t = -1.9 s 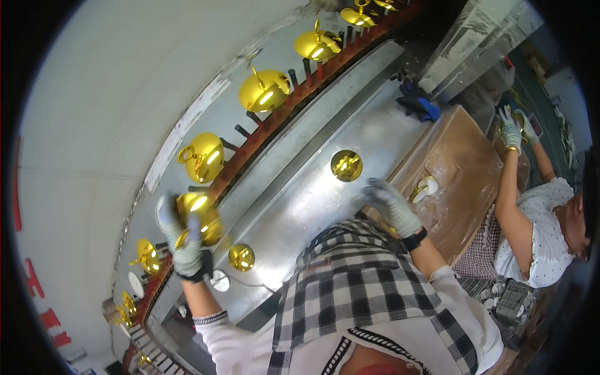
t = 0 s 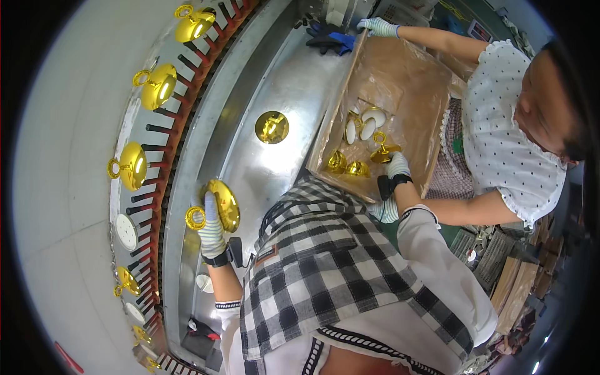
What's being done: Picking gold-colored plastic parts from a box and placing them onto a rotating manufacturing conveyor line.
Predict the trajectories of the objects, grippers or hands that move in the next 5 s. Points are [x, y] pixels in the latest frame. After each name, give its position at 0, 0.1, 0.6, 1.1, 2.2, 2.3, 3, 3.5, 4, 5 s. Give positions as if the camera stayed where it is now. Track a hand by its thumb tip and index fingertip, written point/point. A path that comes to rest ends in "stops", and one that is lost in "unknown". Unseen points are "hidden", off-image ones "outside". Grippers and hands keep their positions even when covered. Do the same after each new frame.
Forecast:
gold lid with ring handle: [221, 205] [229, 200] [314, 124] [372, 149] hidden hidden hidden hidden hidden hidden
gold lid with ring handle: [158, 86] [158, 86] [158, 86] [132, 142] [394, 115] [384, 111] hidden hidden hidden hidden
gold lid with ring handle: hidden hidden [151, 10] [151, 10] [151, 10] [151, 10] [115, 106] [251, 3] [389, 80] hidden
gold lid with ring handle: hidden hidden outside outside outside outside outside outside [164, 30] [90, 36]
left hand: [209, 193]/[203, 182] [221, 190]/[212, 176] [230, 147]/[199, 123] [134, 125]/[119, 131] [254, 169]/[239, 163] [252, 172]/[237, 166] [228, 197]/[219, 193] [187, 95]/[168, 88] [170, 48]/[143, 63] [130, 107]/[107, 114]
right hand: [389, 160]/[390, 156] [393, 155]/[396, 153] [345, 125]/[335, 112] [397, 134]/[394, 135] [405, 106]/[407, 103] [389, 95]/[394, 88] [137, 118]/[130, 108] [281, 66]/[274, 55] [379, 79]/[384, 63] [184, 10]/outside

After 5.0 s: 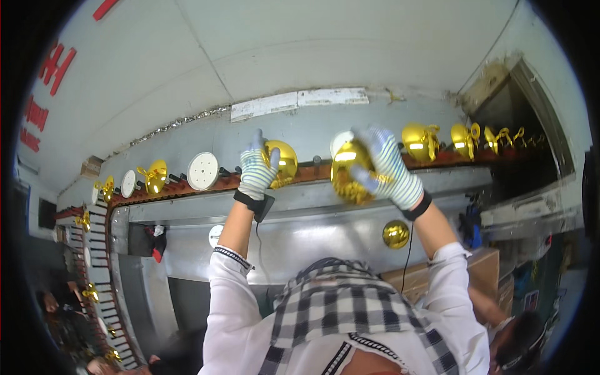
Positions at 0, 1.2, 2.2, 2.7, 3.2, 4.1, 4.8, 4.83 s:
gold lid with ring handle: [278, 163] [155, 311] [136, 264] [143, 215] [137, 175] [138, 166] [137, 160] [137, 158]
gold lid with ring handle: [352, 172] [169, 229] [129, 192] [136, 151] [135, 131] [177, 125] stops
left hand: [275, 152]/[260, 132] [168, 300]/[166, 291] [148, 260]/[146, 256] [149, 218]/[149, 219] [141, 176]/[141, 180] [141, 166]/[142, 168] [142, 160]/[143, 158] [142, 158]/[143, 156]
right hand: [354, 168]/[357, 132] [160, 217]/[171, 206] [125, 188]/[132, 177] [134, 148]/[139, 139] [135, 129]/[139, 122] [128, 146]/[130, 144] [139, 158]/[143, 158] [139, 156]/[143, 156]

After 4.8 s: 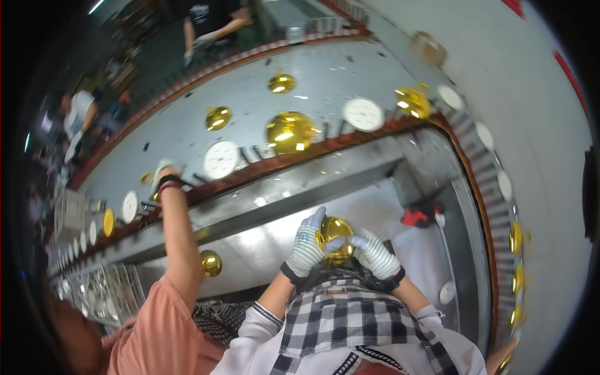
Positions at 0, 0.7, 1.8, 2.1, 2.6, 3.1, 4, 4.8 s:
gold lid with ring handle: [335, 239] [498, 350] [531, 266] [533, 253] [504, 261] [480, 226] [495, 247] [507, 326]
gold lid with ring handle: [516, 236] [516, 236] [536, 171] [549, 194] [510, 137] [440, 55] stops
gold lid with ring handle: [517, 316] [517, 316] [517, 316] [517, 316] [517, 316] [517, 316] [517, 316] [564, 207]
left hand: [343, 242]/[322, 210] [501, 349]/[504, 338] [543, 169]/[539, 159] [550, 190]/[555, 184] [513, 134]/[497, 114] [377, 57]/[354, 44] [502, 185]/[497, 175] [538, 156]/[528, 151]
right hand: [351, 237]/[341, 224] [493, 357]/[499, 346] [536, 263]/[531, 263] [537, 251]/[534, 250] [510, 255]/[507, 252] [486, 220]/[483, 219] [500, 241]/[499, 237] [512, 325]/[507, 327]

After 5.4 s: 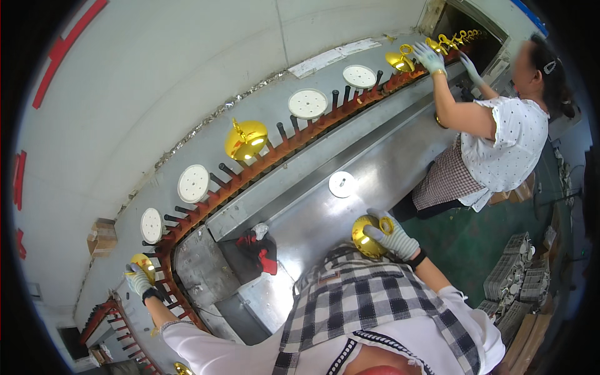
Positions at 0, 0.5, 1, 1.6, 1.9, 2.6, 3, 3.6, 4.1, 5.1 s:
gold lid with ring handle: [370, 235] [384, 156] [447, 119] [481, 95] [487, 87] [490, 91] [501, 99] [513, 109] [516, 100] [474, 157]
gold lid with ring handle: [142, 268] [282, 194] [424, 132] [463, 101] [472, 93] [481, 107] [493, 125] [514, 142] [511, 151] [513, 174]
left hand: [133, 262]/[130, 265] [278, 187]/[262, 176] [420, 126]/[406, 123] [465, 102]/[455, 98] [474, 93]/[464, 90] [486, 108]/[473, 107] [499, 129]/[487, 129] [522, 148]/[511, 151] [519, 156]/[508, 161] [520, 178]/[511, 184]
right hand: [370, 233]/[374, 214] [380, 155]/[380, 140] [452, 113]/[443, 112] [486, 98]/[479, 93] [491, 91]/[483, 86] [487, 87]/[478, 85] [494, 93]/[486, 94] [503, 101]/[497, 106] [491, 90]/[483, 96] [437, 144]/[422, 145]

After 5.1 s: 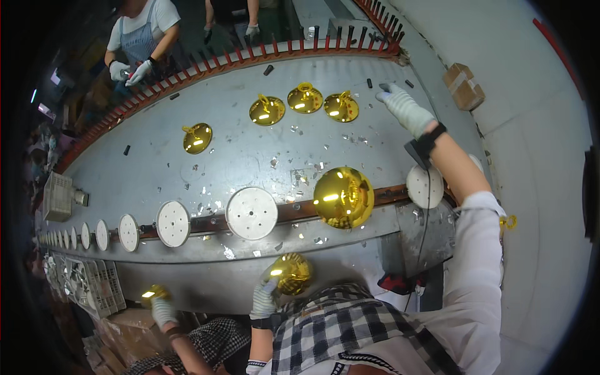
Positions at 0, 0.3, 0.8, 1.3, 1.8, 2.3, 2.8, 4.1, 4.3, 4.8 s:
gold lid with ring handle: [291, 274] [301, 263] [329, 265] [377, 258] [410, 307] [408, 335] [417, 344] [424, 357] [429, 356] [429, 355]
white plastic disc: [450, 271] [450, 271] [450, 271] [450, 271] [450, 271] [450, 271] [450, 271] [401, 234] [396, 229] [383, 220]
left hand: [277, 278]/[280, 264] [285, 264]/[292, 249] [318, 259]/[326, 247] [363, 247]/[371, 233] [396, 255]/[397, 251] [430, 292]/[429, 290] [434, 287]/[431, 287] [416, 248]/[418, 239] [410, 247]/[416, 235] [405, 269]/[407, 264]
right hand: [376, 94]/[379, 86] [385, 321]/[364, 314] [328, 277]/[340, 241] [376, 258]/[393, 238] [418, 307]/[424, 298] [417, 338]/[417, 335] [426, 350]/[424, 350] [432, 361]/[431, 361] [439, 359]/[436, 358] [438, 358]/[437, 358]

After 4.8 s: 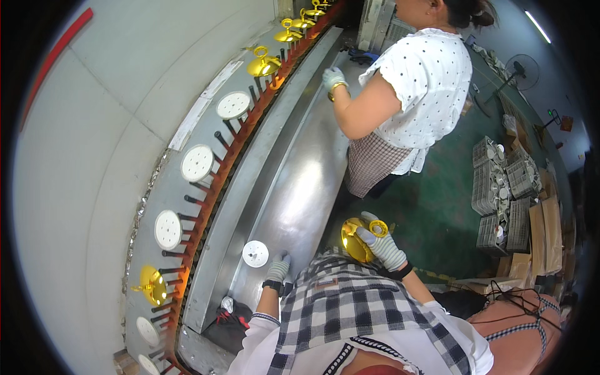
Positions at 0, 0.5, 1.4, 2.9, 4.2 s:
gold lid with ring handle: [357, 239] [382, 239] [482, 267] [336, 260] [343, 216]
left hand: [289, 255]/[285, 250] [306, 253]/[304, 252] [385, 289]/[376, 284] [290, 290]/[282, 290] [293, 275]/[281, 277]
right hand: [358, 231]/[363, 214] [385, 230]/[387, 215] [490, 260]/[482, 251] [333, 254]/[332, 240] [339, 209]/[334, 197]

